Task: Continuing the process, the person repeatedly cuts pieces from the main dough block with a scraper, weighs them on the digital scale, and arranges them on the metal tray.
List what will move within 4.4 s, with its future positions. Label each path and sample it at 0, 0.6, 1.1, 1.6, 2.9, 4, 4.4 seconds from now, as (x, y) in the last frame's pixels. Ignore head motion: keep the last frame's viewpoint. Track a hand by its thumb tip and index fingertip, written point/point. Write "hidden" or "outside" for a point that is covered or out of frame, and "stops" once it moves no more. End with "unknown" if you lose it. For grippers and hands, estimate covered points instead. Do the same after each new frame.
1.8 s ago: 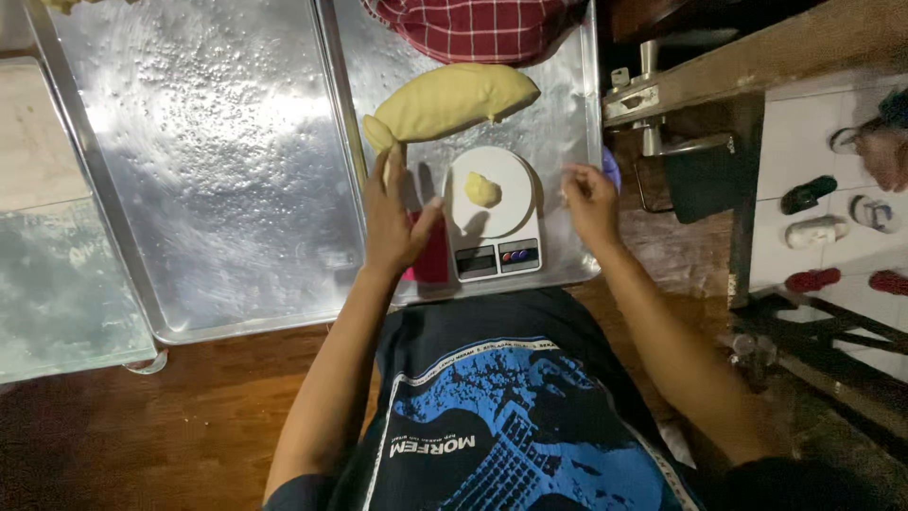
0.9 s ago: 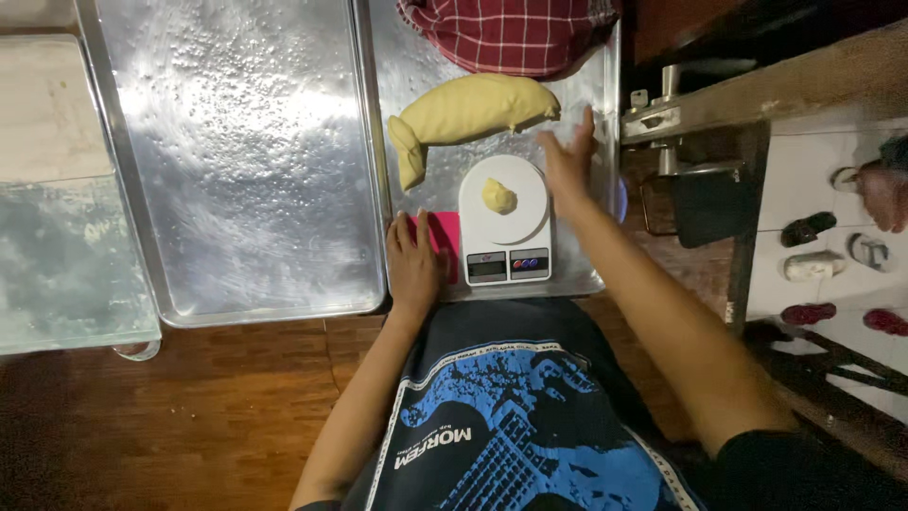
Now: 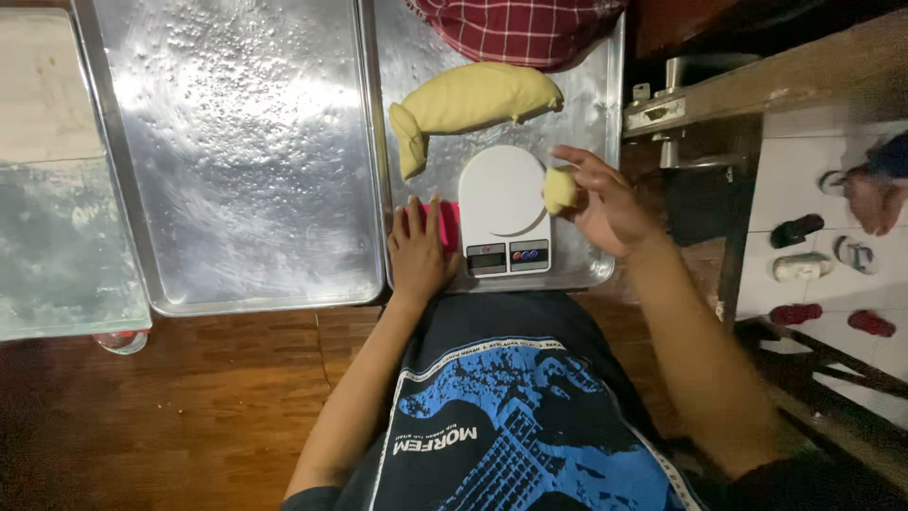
pink dough scraper: (445, 226) (445, 226) (445, 226) (445, 226) (445, 226) (404, 233) (347, 260)
small yellow dough piece: (559, 190) (557, 226) (515, 182) (517, 184) (517, 184) (529, 169) (418, 106)
left hand: (457, 258)/(434, 198) (458, 263)/(435, 200) (455, 265)/(434, 202) (453, 265)/(436, 203) (462, 274)/(442, 209) (422, 251)/(409, 212) (387, 258)/(372, 223)
right hand: (575, 176)/(553, 152) (550, 233)/(548, 214) (485, 230)/(460, 195) (530, 182)/(538, 124) (529, 159)/(543, 120) (527, 181)/(531, 155) (412, 128)/(413, 97)

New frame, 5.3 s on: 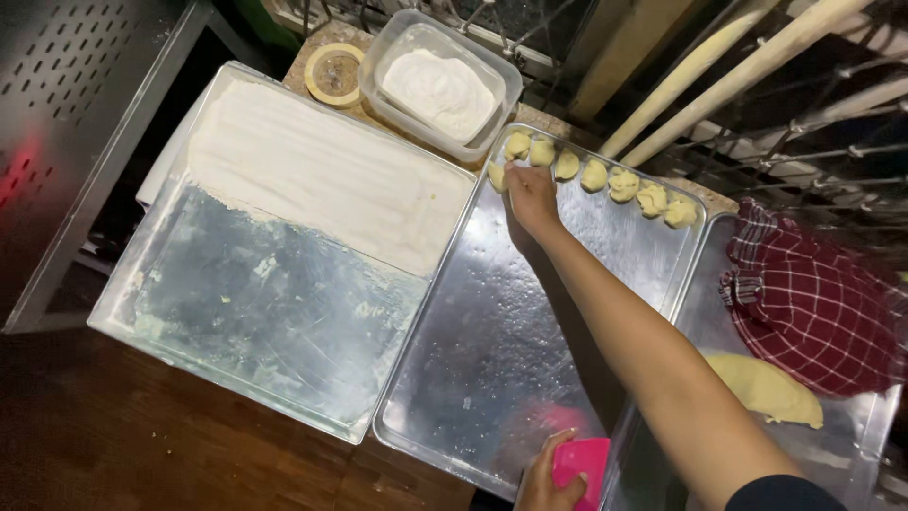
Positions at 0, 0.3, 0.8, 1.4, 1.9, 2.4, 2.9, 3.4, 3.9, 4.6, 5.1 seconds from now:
pink dough scraper: (580, 470) (586, 472) (782, 436) (723, 398) (703, 401) (695, 468) (728, 493) (709, 499) (685, 480) (677, 470) (677, 475)
small yellow dough piece: hidden hidden hidden hidden hidden (781, 496) (764, 484) (765, 496) (768, 463) (769, 478) (744, 453)
left hand: (579, 479)/(576, 434) (591, 469)/(583, 452) (761, 445)/(772, 433) (709, 402)/(706, 391) (689, 406)/(688, 393) (695, 465)/(682, 470) (731, 490)/(714, 494) (709, 492)/(696, 500) (686, 473)/(671, 481) (675, 463)/(663, 470) (675, 467)/(661, 475)
right hand: (511, 171)/(500, 185) (617, 233)/(607, 222) (743, 454)/(760, 430) (677, 400)/(667, 402) (681, 430)/(676, 416) (781, 509)/(783, 490) (762, 498)/(757, 480) (764, 483)/(784, 468) (799, 480)/(788, 481) outside (745, 461)/(745, 433)

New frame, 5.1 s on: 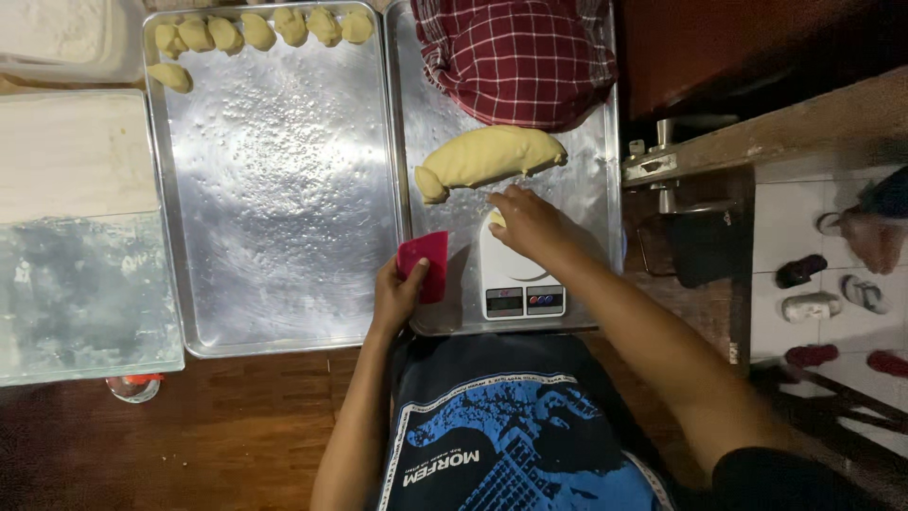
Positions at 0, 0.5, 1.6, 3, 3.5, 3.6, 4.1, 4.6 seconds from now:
pink dough scraper: (426, 265) (429, 260) (449, 275) (429, 232) (528, 172) (537, 165) (542, 157) (569, 165)
small yellow dough piece: (498, 220) (506, 255) (508, 247) (522, 241) stops
left hand: (427, 260)/(421, 272) (431, 255)/(425, 267) (449, 268)/(444, 274) (431, 232)/(430, 234) (516, 185)/(519, 172) (526, 174)/(531, 168) (527, 168)/(536, 158) (550, 164)/(549, 164)
right hand: (494, 227)/(491, 203) (500, 293)/(493, 279) (500, 278)/(495, 202) (539, 175)/(563, 165) (553, 169)/(559, 163) (551, 188)/(553, 183) (536, 185)/(543, 184) (561, 192)/(560, 193)

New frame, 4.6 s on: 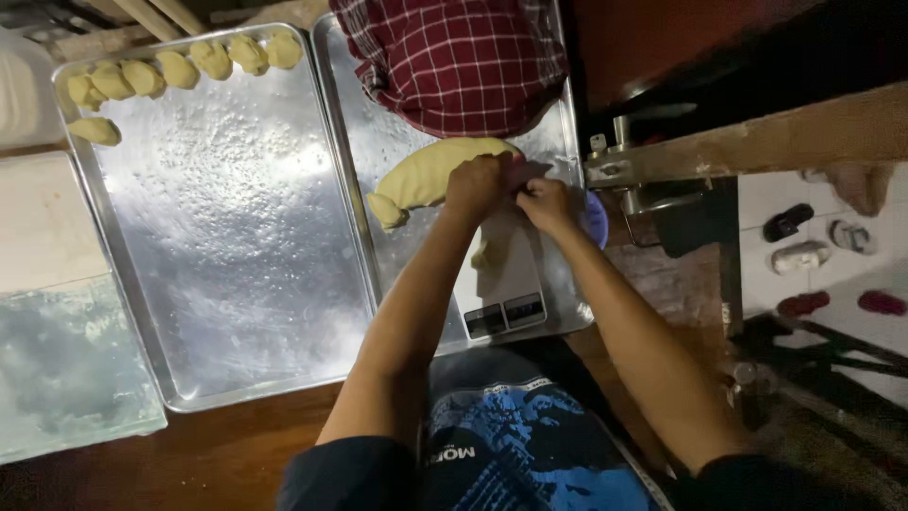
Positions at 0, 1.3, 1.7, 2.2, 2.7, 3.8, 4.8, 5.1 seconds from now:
pink dough scraper: (521, 172) (366, 275) (367, 268) (375, 252) (403, 223) (399, 253) stops
left hand: (501, 173)/(500, 173) (369, 273)/(367, 280) (372, 264)/(371, 271) (379, 258)/(373, 255) (398, 245)/(395, 226) (386, 273)/(395, 260) stops
right hand: (521, 193)/(521, 194) (477, 250)/(478, 205) (458, 229)/(451, 213) (392, 221)/(397, 219) (420, 230)/(419, 227) (519, 235)/(491, 225) (457, 285)/(464, 234) (472, 257)/(469, 244)

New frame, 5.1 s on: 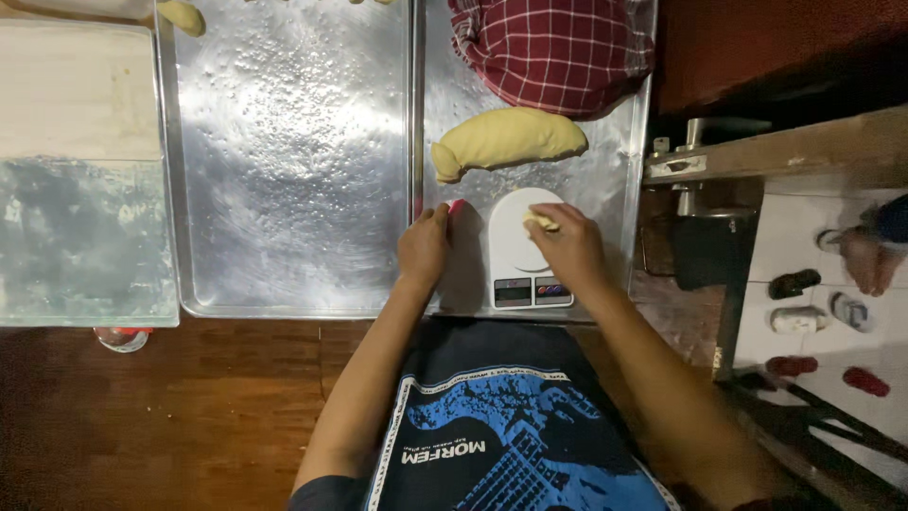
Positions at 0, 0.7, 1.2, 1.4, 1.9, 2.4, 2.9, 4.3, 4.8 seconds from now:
pink dough scraper: (454, 210) (372, 232) (291, 212) (299, 219) (296, 224) (303, 223) (381, 177) (470, 170) (460, 175)
small yellow dough piece: (541, 220) (593, 262) (362, 139) (270, 50) (219, 27) stops
left hand: (442, 226)/(447, 217) (372, 232)/(369, 231) (286, 207)/(287, 212) (294, 212)/(295, 218) (290, 219)/(297, 223) (294, 219)/(296, 218) (386, 176)/(380, 180) (455, 184)/(463, 166) (462, 175)/(461, 173)
right hand: (529, 225)/(529, 212) (570, 263)/(609, 231) (340, 122)/(358, 135) (246, 24)/(258, 37) (227, 45)/(215, 17) (251, 97)/(255, 34) (436, 181)/(448, 157) (468, 216)/(476, 200) (455, 211)/(464, 197)

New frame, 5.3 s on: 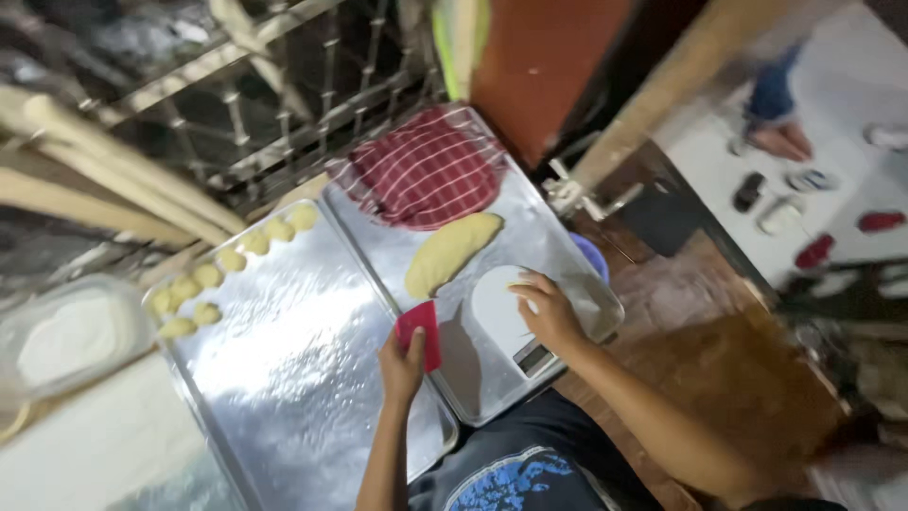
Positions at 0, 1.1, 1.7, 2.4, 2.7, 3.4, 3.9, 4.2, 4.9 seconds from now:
pink dough scraper: (418, 335) (448, 353) (449, 350) (446, 363) (451, 368) (421, 381) (475, 324) (499, 328) (483, 336)
small yellow dough piece: (522, 291) (499, 313) (495, 316) (495, 316) (495, 316) (495, 316) (488, 327) (480, 318) (499, 329)
white digital scale: (518, 321) (518, 321) (518, 321) (504, 321) (495, 331) stops
left hand: (419, 330)/(417, 329) (448, 349)/(443, 347) (449, 345)/(445, 346) (447, 356)/(443, 360) (449, 358)/(443, 361) (420, 378)/(419, 377) (481, 337)/(472, 329) (490, 340)/(488, 327) (490, 334)/(482, 332)
right hand: (521, 298)/(506, 290) (518, 324)/(514, 292) (521, 340)/(510, 291) (488, 342)/(465, 281) (473, 356)/(458, 293) (511, 295)/(516, 231) (498, 338)/(503, 322) (507, 333)/(510, 332) (544, 322)/(542, 316)

